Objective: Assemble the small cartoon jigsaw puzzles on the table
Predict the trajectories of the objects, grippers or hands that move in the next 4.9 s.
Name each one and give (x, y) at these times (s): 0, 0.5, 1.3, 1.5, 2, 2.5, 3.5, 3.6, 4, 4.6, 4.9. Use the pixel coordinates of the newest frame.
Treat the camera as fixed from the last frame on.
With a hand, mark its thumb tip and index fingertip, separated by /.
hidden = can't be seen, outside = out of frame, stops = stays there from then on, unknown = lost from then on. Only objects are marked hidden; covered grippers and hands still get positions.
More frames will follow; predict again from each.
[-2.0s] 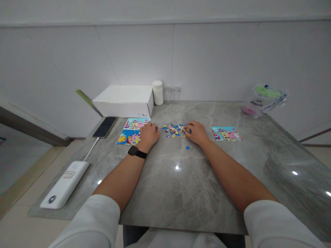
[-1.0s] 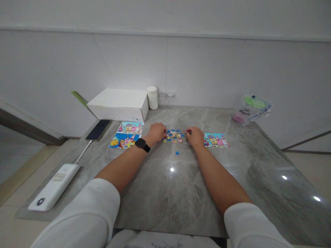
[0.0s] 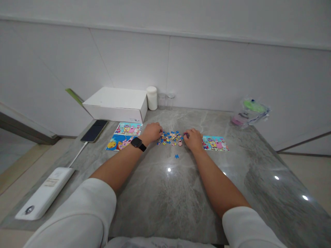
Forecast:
left hand: (162, 133)/(162, 133) (160, 130)/(160, 130) (171, 135)/(171, 133) (171, 135)/(171, 134) (168, 130)/(168, 129) (169, 131)/(169, 130) (162, 129)/(164, 129) (162, 132)/(164, 132) (162, 135)/(162, 134) (161, 135)/(163, 134) (161, 136)/(162, 138)
right hand: (186, 135)/(184, 134) (175, 136)/(174, 135) (180, 133)/(179, 133) (180, 128)/(179, 128) (173, 138)/(174, 136) (173, 139)/(172, 139) (172, 139)/(173, 139) (173, 137)/(174, 138) (167, 138)/(168, 137) (170, 137)/(170, 137) (171, 137)/(170, 137)

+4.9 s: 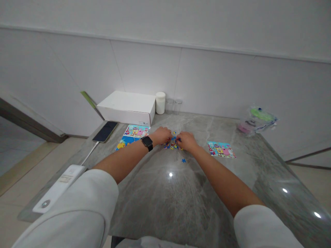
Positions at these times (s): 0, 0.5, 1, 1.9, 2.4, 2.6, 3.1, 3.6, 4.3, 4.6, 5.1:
left hand: (168, 140)/(169, 141) (167, 139)/(168, 139) (166, 137)/(169, 136) (165, 138)/(171, 139) (165, 138)/(168, 135) (165, 144)/(167, 138) (160, 144)/(163, 142) (170, 156)/(171, 149) (171, 155)/(173, 151) stops
right hand: (178, 141)/(177, 141) (166, 144)/(167, 143) (167, 146)/(167, 146) (171, 143)/(170, 142) (171, 140)/(171, 140) (171, 139)/(170, 140) (194, 142)/(192, 140) (190, 152)/(189, 150) (195, 147)/(193, 147) (190, 151)/(190, 149) (192, 149)/(192, 145)

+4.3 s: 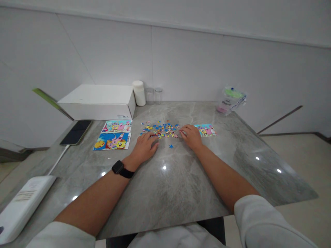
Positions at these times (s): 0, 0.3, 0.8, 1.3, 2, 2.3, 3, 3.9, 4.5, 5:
small blue jigsaw piece: hidden hidden hidden hidden hidden (176, 135) (176, 133) (163, 141) (161, 142) hidden
left hand: (157, 144)/(159, 139) (157, 144)/(159, 139) (157, 144)/(159, 139) (156, 144)/(160, 140) (160, 147)/(163, 145) (166, 154)/(172, 152) (165, 151)/(170, 147) (163, 144)/(164, 140) (160, 146)/(162, 141) (163, 150)/(165, 145)
right hand: (180, 132)/(179, 132) (176, 136)/(176, 135) (178, 134)/(178, 131) (178, 132)/(177, 134) (180, 134)/(178, 133) (179, 137)/(175, 134) (174, 135)/(172, 132) (166, 142)/(165, 139) (172, 145)/(170, 144) (176, 136)/(173, 136)

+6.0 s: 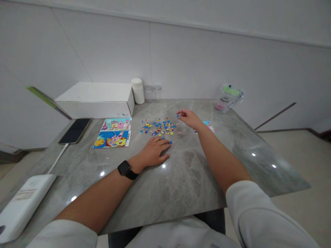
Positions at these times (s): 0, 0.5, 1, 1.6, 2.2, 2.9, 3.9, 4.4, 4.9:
small blue jigsaw piece: (178, 116) (171, 133) (169, 137) (170, 138) stops
left hand: (169, 156)/(172, 147) (168, 155)/(170, 145) (169, 156)/(171, 145) (169, 155)/(170, 145) (169, 156)/(171, 145) (161, 144)/(162, 140) (166, 148)/(166, 150) (162, 145)/(161, 147) (168, 155)/(168, 155)
right hand: (178, 118)/(176, 116) (172, 134)/(170, 133) (171, 139)/(170, 140) (170, 139)/(169, 139) (172, 140)/(170, 140) (172, 142)/(170, 140) (188, 129)/(187, 128) (177, 136)/(178, 137) (170, 135)/(170, 136)

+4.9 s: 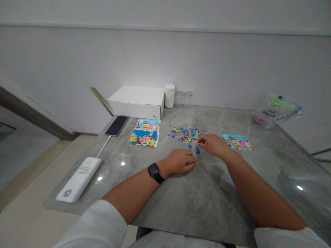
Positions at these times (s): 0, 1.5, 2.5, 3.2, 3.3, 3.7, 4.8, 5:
left hand: (195, 165)/(194, 165) (198, 175)/(195, 175) (196, 169)/(196, 170) (193, 161)/(196, 157) (192, 158)/(195, 155) (191, 156)/(193, 154) (187, 155)/(191, 151) (187, 155)/(191, 152)
right hand: (198, 144)/(197, 145) (191, 127)/(190, 126) (186, 129)/(186, 128) (200, 136)/(198, 133) (199, 138)/(196, 135) (199, 138)/(197, 136) (203, 138)/(200, 135) (205, 137)/(204, 136)

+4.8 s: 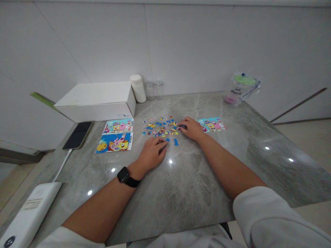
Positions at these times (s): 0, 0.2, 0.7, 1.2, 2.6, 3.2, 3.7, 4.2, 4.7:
small blue jigsaw piece: hidden hidden (180, 127) (181, 126) (164, 135) (159, 139) (157, 143) stops
left hand: (165, 149)/(169, 144) (165, 149)/(169, 145) (166, 149)/(169, 144) (167, 150)/(169, 145) (164, 142)/(161, 134) (159, 142)/(159, 138) (157, 146)/(157, 143) (156, 145)/(159, 143) (129, 123)/(131, 119)
right hand: (180, 128)/(177, 126) (182, 126)/(181, 125) (184, 125)/(181, 124) (183, 126)/(180, 124) (164, 135)/(166, 131) (169, 136)/(166, 133) (169, 142)/(167, 140) (169, 143)/(168, 142) (174, 128)/(172, 128)

